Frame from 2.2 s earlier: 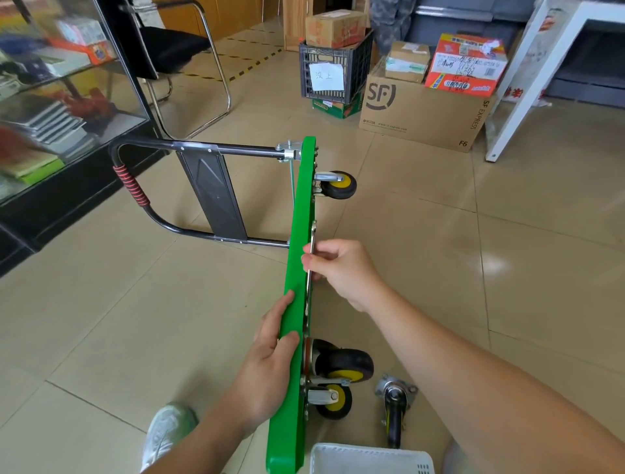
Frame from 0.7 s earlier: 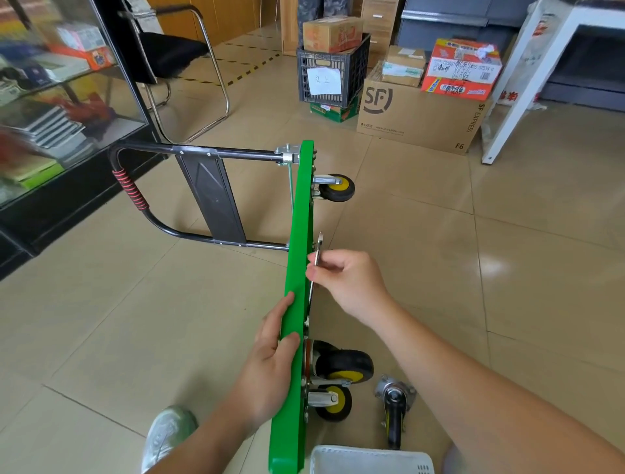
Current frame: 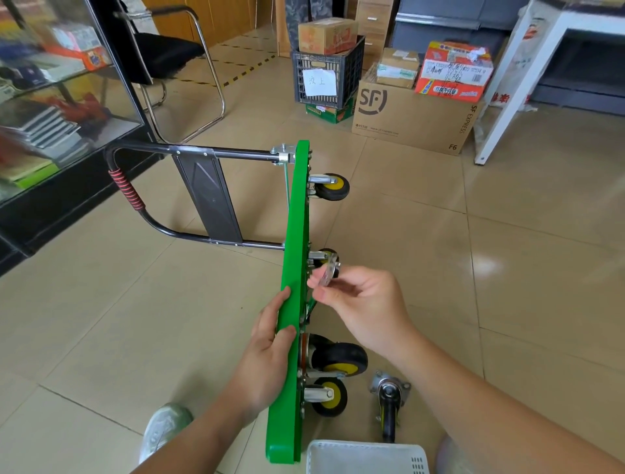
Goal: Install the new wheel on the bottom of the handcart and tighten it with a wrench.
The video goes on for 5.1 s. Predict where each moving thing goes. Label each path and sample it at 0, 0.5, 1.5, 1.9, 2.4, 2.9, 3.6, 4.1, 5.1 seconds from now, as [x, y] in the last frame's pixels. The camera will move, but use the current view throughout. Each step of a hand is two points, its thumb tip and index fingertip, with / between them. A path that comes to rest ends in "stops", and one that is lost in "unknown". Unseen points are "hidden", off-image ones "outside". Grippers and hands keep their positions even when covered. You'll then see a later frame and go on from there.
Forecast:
silver metal wrench: [323, 281] [308, 294] [319, 257] [321, 294] [307, 316] [310, 271] [317, 271] [327, 273] [310, 270]
right hand: [314, 292]/[311, 278] [297, 305]/[295, 282] [314, 246]/[315, 237] [316, 303]/[312, 287] [299, 322]/[296, 298] [300, 279]/[297, 266] [313, 259]/[313, 253] [320, 267]/[320, 256] [304, 262]/[303, 255]

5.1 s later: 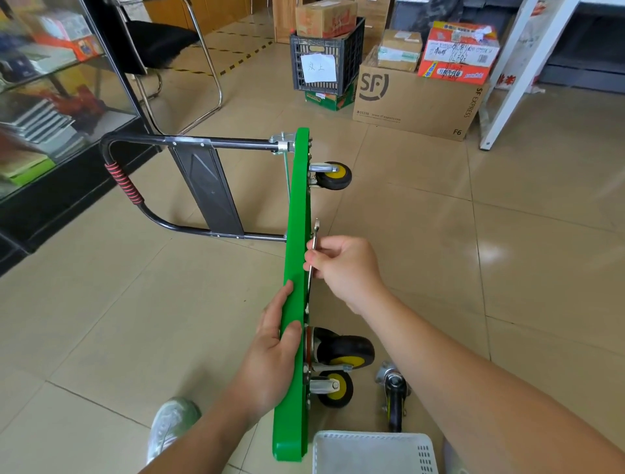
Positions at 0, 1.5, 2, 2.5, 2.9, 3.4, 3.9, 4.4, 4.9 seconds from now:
silver metal wrench: [312, 262] [312, 283] [311, 264] [312, 260] [311, 261] [324, 257] [328, 284] [315, 278] [311, 291]
right hand: [306, 254]/[305, 246] [306, 290]/[298, 281] [303, 260]/[300, 256] [303, 250]/[303, 249] [302, 251]/[301, 252] [319, 239]/[317, 240] [320, 290]/[319, 279] [308, 272]/[303, 264] [307, 280]/[309, 280]

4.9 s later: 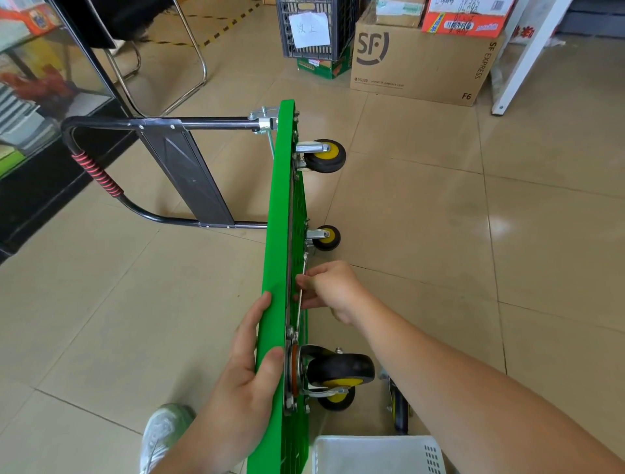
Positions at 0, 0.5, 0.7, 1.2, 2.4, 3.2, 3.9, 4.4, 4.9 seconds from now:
silver metal wrench: [302, 293] [310, 283] [302, 287] [299, 281] [304, 291] stops
right hand: [295, 282]/[299, 280] [302, 289]/[299, 275] [293, 302]/[287, 292] [291, 286]/[281, 276] [293, 305]/[290, 290] [294, 279]/[291, 278] [290, 301]/[285, 288] [289, 287]/[282, 272] [296, 277]/[293, 271]

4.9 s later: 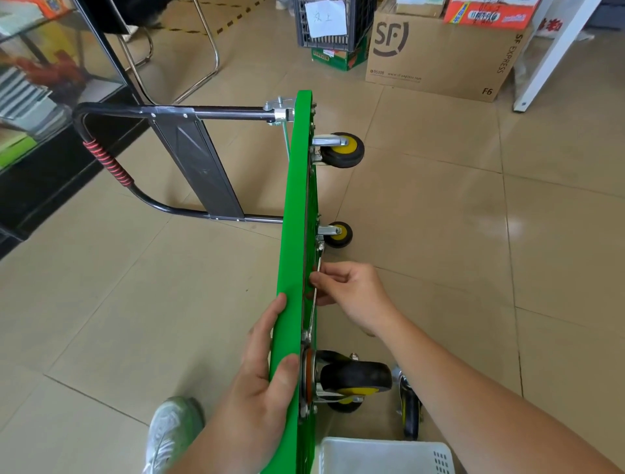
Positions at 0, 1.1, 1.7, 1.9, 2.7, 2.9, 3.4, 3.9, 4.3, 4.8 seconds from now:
silver metal wrench: [315, 289] [319, 291] [316, 287] [314, 288] [329, 274] [323, 280] [316, 289] [321, 294] [324, 282] [326, 280]
left hand: [300, 361]/[288, 300] [290, 349]/[286, 295] [290, 349]/[286, 295] [295, 347]/[288, 294] [299, 358]/[287, 295] [294, 355]/[289, 295] [290, 349]/[287, 293] [297, 356]/[292, 294] [297, 355]/[293, 294] [294, 344]/[289, 291]
right hand: [311, 276]/[307, 269] [308, 305]/[304, 292] [306, 298]/[302, 279] [306, 291]/[298, 272] [323, 263]/[319, 254] [312, 292]/[307, 277] [310, 296]/[304, 282] [318, 281]/[314, 280] [319, 271]/[315, 265] [315, 276]/[313, 263]

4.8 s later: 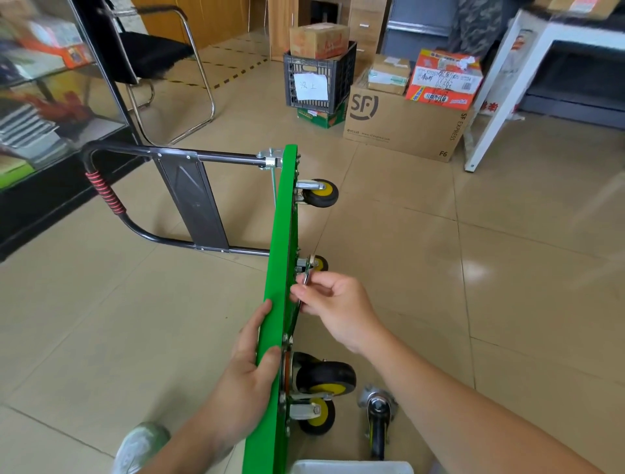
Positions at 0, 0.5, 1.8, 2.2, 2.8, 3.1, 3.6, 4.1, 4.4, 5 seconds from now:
silver metal wrench: [303, 291] [297, 295] [305, 297] [301, 297] [295, 293] [293, 306] [310, 289] [295, 295] [295, 295] [293, 306]
right hand: [295, 288]/[293, 278] [288, 305]/[284, 292] [301, 281]/[300, 277] [290, 310]/[289, 294] [287, 292]/[283, 283] [288, 298]/[286, 297] [306, 277]/[304, 268] [286, 301]/[281, 288] [285, 299]/[281, 284] [288, 295]/[286, 297]

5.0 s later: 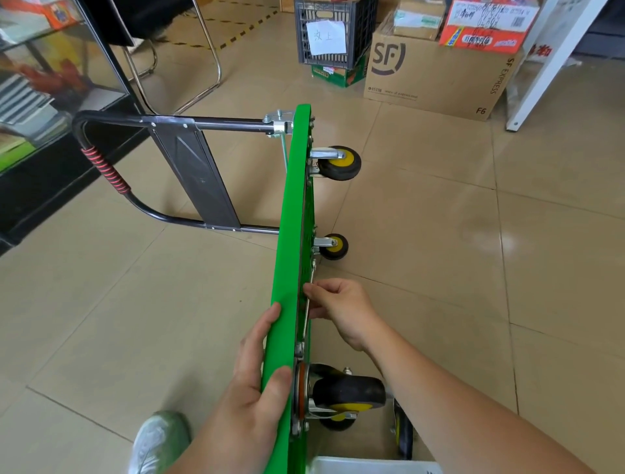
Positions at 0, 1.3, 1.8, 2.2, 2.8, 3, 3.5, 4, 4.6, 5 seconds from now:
silver metal wrench: [309, 300] [310, 291] [309, 300] [315, 290] [306, 301] [308, 300] [310, 293] [309, 293] [315, 287] [312, 303]
left hand: [294, 375]/[283, 306] [287, 373]/[282, 304] [288, 372]/[287, 306] [286, 368]/[282, 302] [281, 362]/[280, 305] [281, 363]/[279, 308] [291, 369]/[281, 309] [291, 373]/[285, 315] [285, 361]/[283, 305] [287, 358]/[280, 305]
right hand: [302, 287]/[300, 289] [301, 287]/[295, 282] [302, 289]/[298, 287] [303, 297]/[301, 276] [296, 312]/[286, 300] [299, 309]/[290, 298] [301, 286]/[295, 283] [299, 284]/[295, 283] [308, 275]/[304, 270] [304, 296]/[298, 290]

